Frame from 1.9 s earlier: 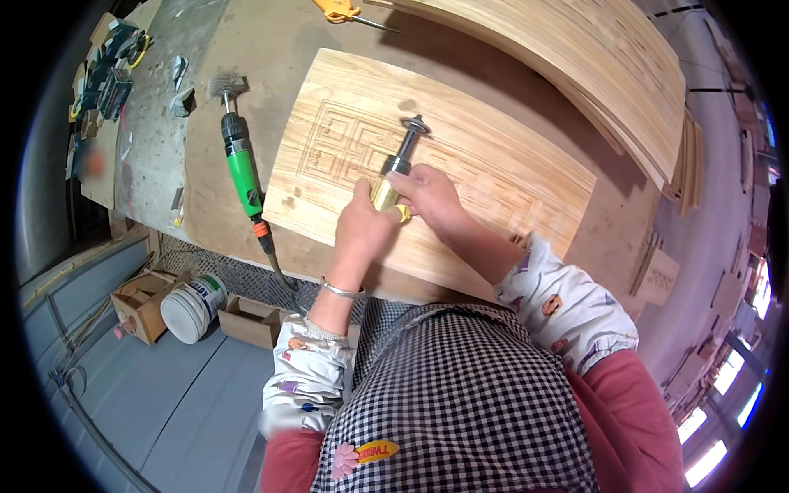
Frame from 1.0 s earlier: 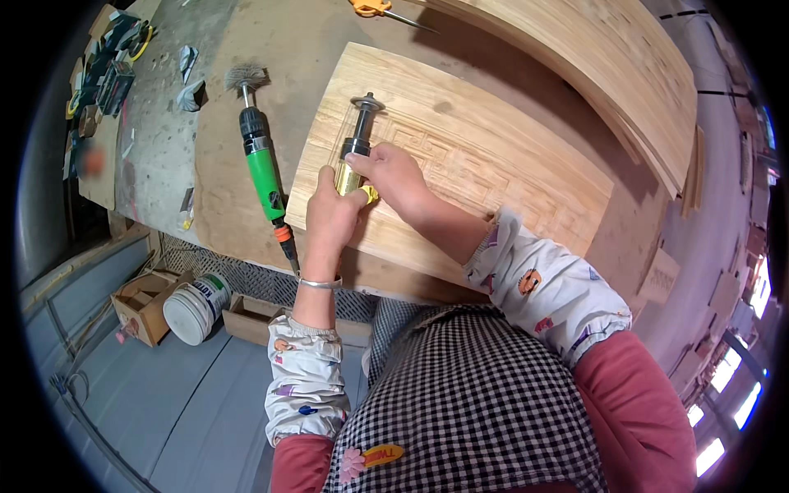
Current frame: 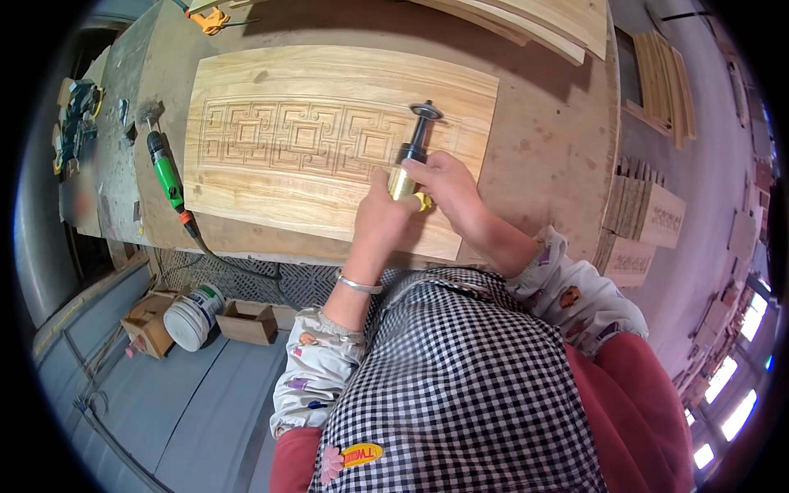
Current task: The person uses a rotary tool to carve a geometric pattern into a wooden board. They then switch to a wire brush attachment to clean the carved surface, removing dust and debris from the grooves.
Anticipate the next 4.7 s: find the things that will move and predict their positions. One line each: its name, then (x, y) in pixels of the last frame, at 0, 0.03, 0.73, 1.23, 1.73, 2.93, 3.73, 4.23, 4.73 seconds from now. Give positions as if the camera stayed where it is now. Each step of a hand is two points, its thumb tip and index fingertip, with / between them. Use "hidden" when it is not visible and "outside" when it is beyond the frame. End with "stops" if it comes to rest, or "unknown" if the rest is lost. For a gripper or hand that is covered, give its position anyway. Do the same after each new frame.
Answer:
gold and black rotary tool with disc head: (411, 157) (418, 159) (313, 140) (225, 135) (229, 141) (330, 152) (408, 171) (395, 245) (409, 243)
left hand: (413, 198)/(395, 187) (422, 200)/(402, 187) (324, 175)/(306, 175) (233, 165)/(228, 167) (235, 171)/(231, 171) (337, 191)/(326, 186) (419, 212)/(397, 209) (407, 280)/(388, 272) (419, 278)/(395, 270)
right hand: (403, 161)/(415, 178) (412, 163)/(422, 179) (310, 147)/(329, 160) (219, 143)/(240, 151) (226, 147)/(244, 156) (321, 158)/(343, 171) (407, 183)/(414, 192) (393, 254)/(405, 258) (408, 249)/(410, 255)

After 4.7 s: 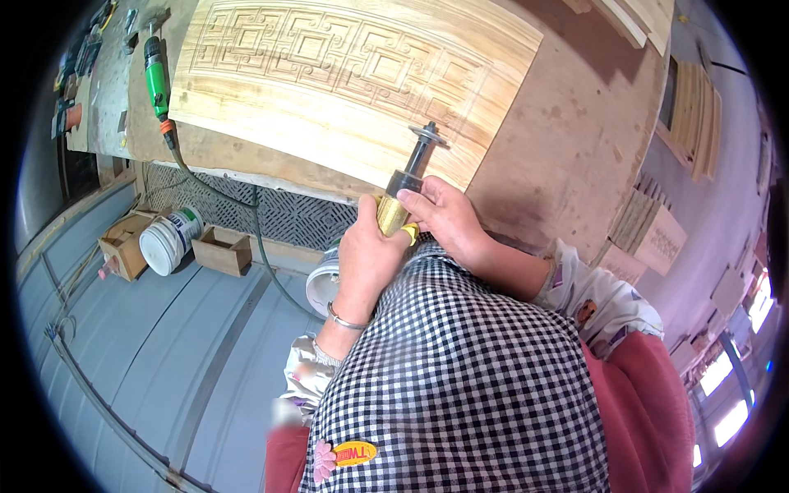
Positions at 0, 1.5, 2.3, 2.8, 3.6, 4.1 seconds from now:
gold and black rotary tool with disc head: (403, 186) (196, 114) (226, 93) (241, 84) (241, 78) (225, 53)
left hand: (406, 228)/(381, 213) (196, 144)/(194, 143) (227, 129)/(218, 125) (237, 119)/(228, 114) (233, 120)/(227, 111) (220, 86)/(215, 86)
right hand: (400, 192)/(401, 200) (190, 120)/(211, 129) (217, 96)/(238, 110) (233, 86)/(248, 103) (230, 83)/(245, 96) (218, 54)/(237, 70)

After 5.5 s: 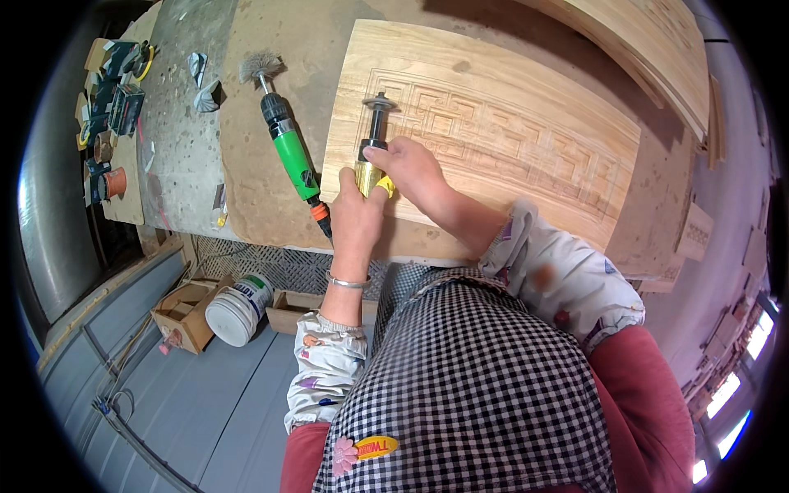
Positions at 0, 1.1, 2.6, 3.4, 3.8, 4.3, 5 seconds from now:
gold and black rotary tool with disc head: (372, 152) (376, 161) (396, 191) (394, 191) (424, 183) (418, 184) (417, 155)
left hand: (381, 187)/(362, 185) (381, 198)/(362, 189) (402, 227)/(382, 221) (405, 225)/(386, 222) (430, 218)/(407, 209) (427, 218)/(404, 211) (424, 192)/(402, 187)
right hand: (368, 152)/(388, 167) (371, 163)/(388, 179) (392, 192)/(406, 204) (390, 193)/(410, 207) (423, 183)/(430, 194) (417, 185)/(426, 196) (417, 157)/(433, 173)

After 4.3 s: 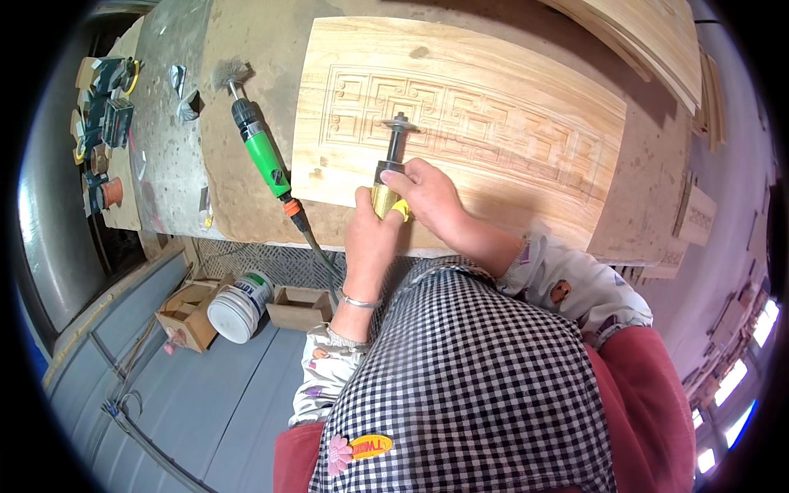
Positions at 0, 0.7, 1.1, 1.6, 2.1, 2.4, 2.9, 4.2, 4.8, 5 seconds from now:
gold and black rotary tool with disc head: (388, 174) (384, 145) (381, 139) (373, 124) (373, 124) (388, 127) (402, 128) (446, 136) (455, 158) (448, 155)
left hand: (398, 208)/(376, 202) (394, 181)/(372, 178) (384, 177)/(368, 175) (375, 163)/(360, 160) (379, 160)/(367, 162) (393, 165)/(379, 164) (403, 167)/(388, 164) (448, 173)/(425, 168) (458, 194)/(435, 188) (455, 193)/(432, 187)
right hand: (386, 175)/(399, 185) (383, 147)/(403, 162) (377, 139)/(398, 156) (366, 124)/(389, 141) (365, 124)/(387, 140) (381, 126)/(400, 143) (398, 127)/(418, 146) (443, 134)/(454, 151) (457, 157)/(466, 175) (451, 154)/(462, 174)

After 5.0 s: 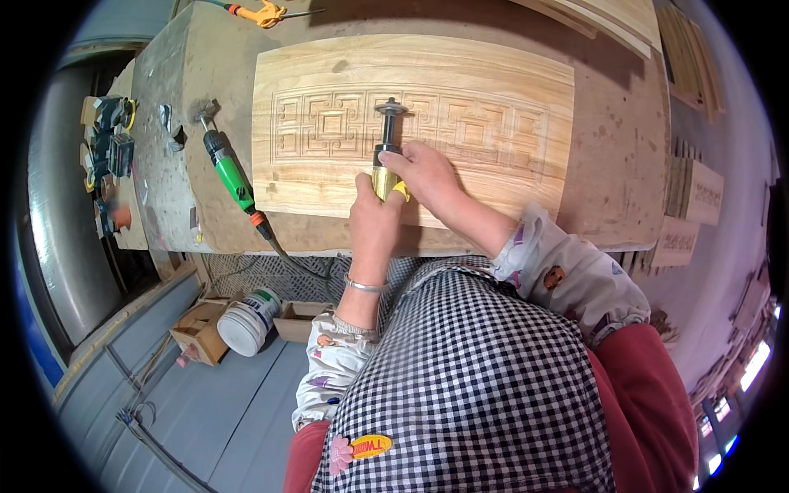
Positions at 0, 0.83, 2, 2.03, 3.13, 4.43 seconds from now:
gold and black rotary tool with disc head: (386, 157) (369, 174) (383, 184) (377, 186) (347, 192) (384, 191)
left hand: (397, 192)/(378, 189) (379, 207)/(365, 206) (392, 217)/(373, 214) (387, 219)/(369, 216) (358, 225)/(349, 224) (395, 225)/(378, 222)
right hand: (384, 155)/(403, 172) (367, 173)/(385, 184) (379, 183)/(392, 194) (374, 185)/(388, 194) (344, 194)/(366, 199) (380, 191)/(401, 198)

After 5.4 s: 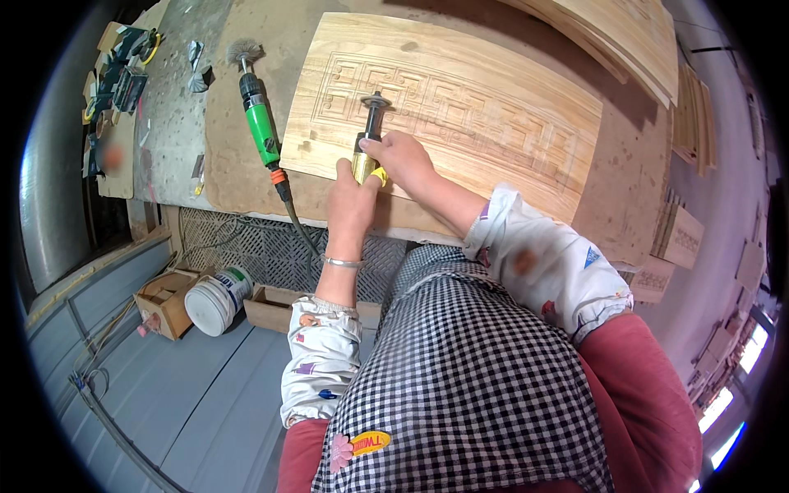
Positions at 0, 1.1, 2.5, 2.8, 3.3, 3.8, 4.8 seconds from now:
gold and black rotary tool with disc head: (367, 145) (435, 182) (459, 130) (456, 137) (454, 135) (453, 136) (497, 141)
left hand: (376, 178)/(357, 176) (444, 216)/(422, 210) (462, 166)/(439, 160) (455, 172)/(433, 164) (457, 170)/(433, 164) (456, 171)/(440, 170) (498, 172)/(475, 163)
right hand: (364, 143)/(383, 159) (436, 183)/(445, 193) (459, 130)/(462, 148) (455, 136)/(460, 154) (451, 134)/(461, 153) (455, 135)/(464, 151) (495, 139)/(496, 157)

